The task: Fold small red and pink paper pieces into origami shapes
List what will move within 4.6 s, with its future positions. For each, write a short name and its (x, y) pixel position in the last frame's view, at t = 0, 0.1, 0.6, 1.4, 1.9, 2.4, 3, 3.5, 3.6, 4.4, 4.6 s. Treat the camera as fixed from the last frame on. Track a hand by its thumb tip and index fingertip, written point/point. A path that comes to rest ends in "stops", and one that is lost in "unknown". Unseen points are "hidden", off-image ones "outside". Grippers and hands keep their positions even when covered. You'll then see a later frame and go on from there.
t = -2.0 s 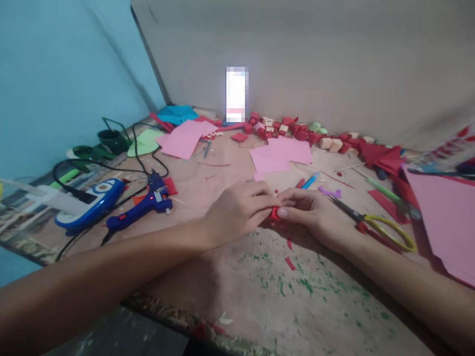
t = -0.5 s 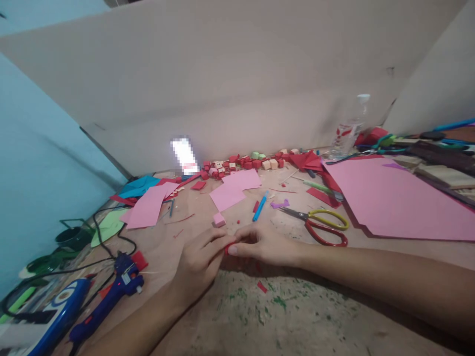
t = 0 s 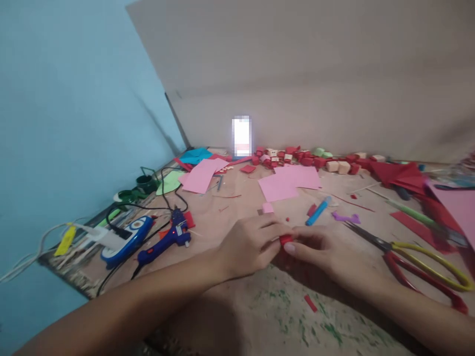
small red paper cube: (285, 240) (285, 237) (295, 230) (289, 234) (284, 231) (287, 235) (286, 227) (285, 228) (285, 228) (286, 229) (284, 226)
left hand: (280, 239)/(296, 237) (278, 238)/(295, 228) (293, 233)/(290, 235) (291, 233)/(285, 239) (287, 225)/(283, 235) (290, 229)/(280, 243) (285, 235)/(283, 223) (283, 232)/(286, 235) (283, 232)/(286, 235) (281, 231)/(287, 232) (281, 230)/(286, 228)
right hand: (282, 245)/(278, 254) (283, 240)/(279, 248) (288, 234)/(281, 227) (286, 238)/(277, 223) (286, 233)/(277, 226) (284, 239)/(282, 230) (285, 231)/(284, 225) (283, 234)/(282, 228) (282, 235)/(282, 228) (286, 230)/(285, 230) (288, 230)/(286, 228)

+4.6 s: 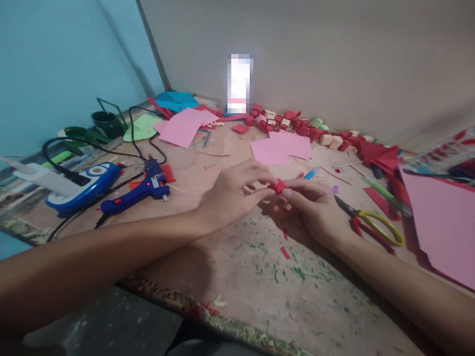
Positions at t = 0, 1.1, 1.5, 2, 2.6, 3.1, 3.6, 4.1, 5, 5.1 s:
small red paper cube: (278, 186) (276, 197) (277, 200) (281, 200) (280, 200) (275, 198) (274, 202) (277, 188) (270, 170) (270, 170)
left hand: (274, 190)/(280, 187) (279, 203)/(283, 198) (277, 204)/(283, 198) (276, 203)/(285, 197) (276, 206)/(284, 198) (278, 203)/(287, 200) (283, 201)/(283, 202) (279, 193)/(275, 188) (234, 127)/(234, 137) (229, 125)/(227, 132)
right hand: (281, 190)/(279, 189) (277, 195)/(274, 195) (276, 195)/(275, 199) (276, 193)/(270, 203) (276, 194)/(273, 207) (280, 196)/(271, 205) (280, 200)/(276, 208) (283, 188)/(278, 190) (281, 193)/(284, 210) (281, 193)/(284, 210)

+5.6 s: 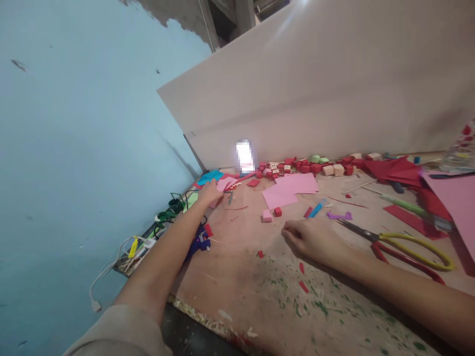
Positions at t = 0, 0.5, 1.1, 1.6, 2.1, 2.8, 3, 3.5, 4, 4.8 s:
long pink paper sheet: (223, 184) (207, 165) (220, 184) (206, 157) (209, 199) stops
red paper strip: hidden hidden hidden hidden (209, 190) (197, 168) (212, 195) (277, 228) (262, 230) (254, 242)
left hand: (222, 186)/(218, 182) (210, 167)/(206, 162) (220, 185)/(219, 180) (209, 171)/(207, 166) (215, 190)/(215, 187) (203, 162)/(204, 167) (222, 182)/(223, 189) (272, 240)/(275, 242) (247, 237)/(244, 250) (231, 286)/(235, 251)
right hand: (289, 231)/(295, 244) (286, 230)/(290, 241) (286, 229)/(290, 240) (284, 228)/(290, 241) (285, 229)/(290, 241) (284, 229)/(290, 240) (283, 228)/(289, 241) (281, 219)/(284, 229) (283, 215)/(284, 221) (274, 235)/(275, 242)

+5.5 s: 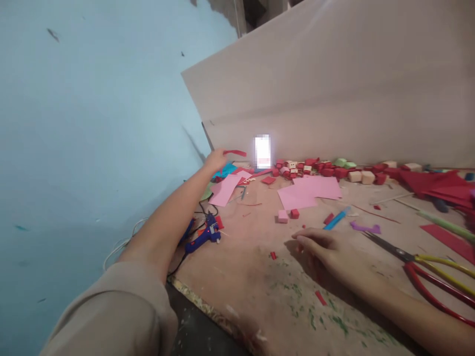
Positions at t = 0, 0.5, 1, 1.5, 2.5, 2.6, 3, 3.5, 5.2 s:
long pink paper sheet: (226, 189) (223, 193) (238, 205) (281, 283) (281, 293) (284, 291) (289, 294) (286, 294) (300, 304)
red paper strip: (231, 152) (230, 182) stops
red box cutter: outside outside outside outside (409, 225) (393, 233) (330, 264) (323, 260) (395, 275)
left hand: (236, 161)/(234, 157) (236, 188)/(234, 183) (234, 187)/(231, 195) (257, 269)/(265, 266) (273, 334)/(284, 314) (277, 336)/(287, 311) (278, 327)/(285, 307) (279, 271)/(275, 233) (282, 277)/(282, 238)
right hand: (297, 237)/(294, 247) (298, 239)/(294, 251) (321, 245)/(311, 249) outside/(453, 234) (392, 208)/(391, 221) unknown

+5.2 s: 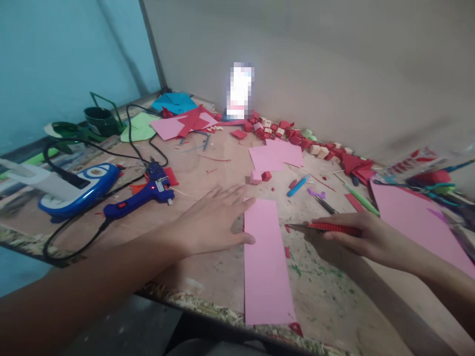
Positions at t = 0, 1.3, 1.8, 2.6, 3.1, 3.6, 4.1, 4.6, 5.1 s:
long pink paper sheet: (266, 259) (264, 259) (282, 261) (212, 172) (181, 133) stops
red box cutter: (332, 228) (377, 226) stops
small pink paper piece: hidden (287, 219) (278, 215) (262, 208) (285, 192) (281, 196) (280, 206) stops
left hand: (255, 239)/(255, 200) (281, 246)/(279, 202) (284, 320)/(304, 272) (241, 139)/(235, 134) (269, 198)/(276, 195) (271, 209)/(282, 197) (272, 203)/(272, 210) (275, 208)/(274, 220) (273, 205)/(269, 222)
right hand: (323, 232)/(309, 224) (341, 261)/(324, 240) (315, 302)/(297, 275) (270, 217)/(267, 209) (293, 196)/(293, 190) (284, 197)/(282, 198) (282, 208)/(280, 203) (284, 207)/(280, 208) (282, 207)/(278, 208)

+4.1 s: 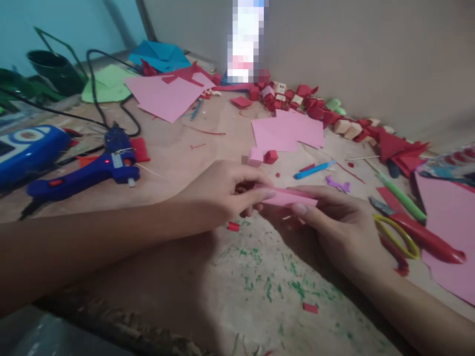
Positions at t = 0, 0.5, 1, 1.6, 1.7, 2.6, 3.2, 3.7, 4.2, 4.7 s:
small pink paper piece: (287, 199) (287, 201) (284, 201) (280, 202) (279, 203) (279, 204) (284, 216) (274, 207) (287, 201) (291, 197)
left hand: (276, 192)/(275, 202) (279, 199)/(276, 216) (277, 196)/(267, 220) (274, 192)/(260, 219) (274, 192)/(261, 219) (269, 192)/(262, 216) (278, 207)/(279, 219) (277, 206)/(291, 197) (285, 201)/(293, 207) (284, 195)/(283, 197)
right hand: (291, 201)/(288, 193) (293, 199)/(287, 201) (290, 200)/(284, 201) (284, 201)/(282, 204) (285, 201)/(283, 205) (283, 202)/(282, 207) (274, 217)/(274, 229) (276, 213)/(278, 232) (287, 207)/(276, 212) (293, 206)/(282, 195)

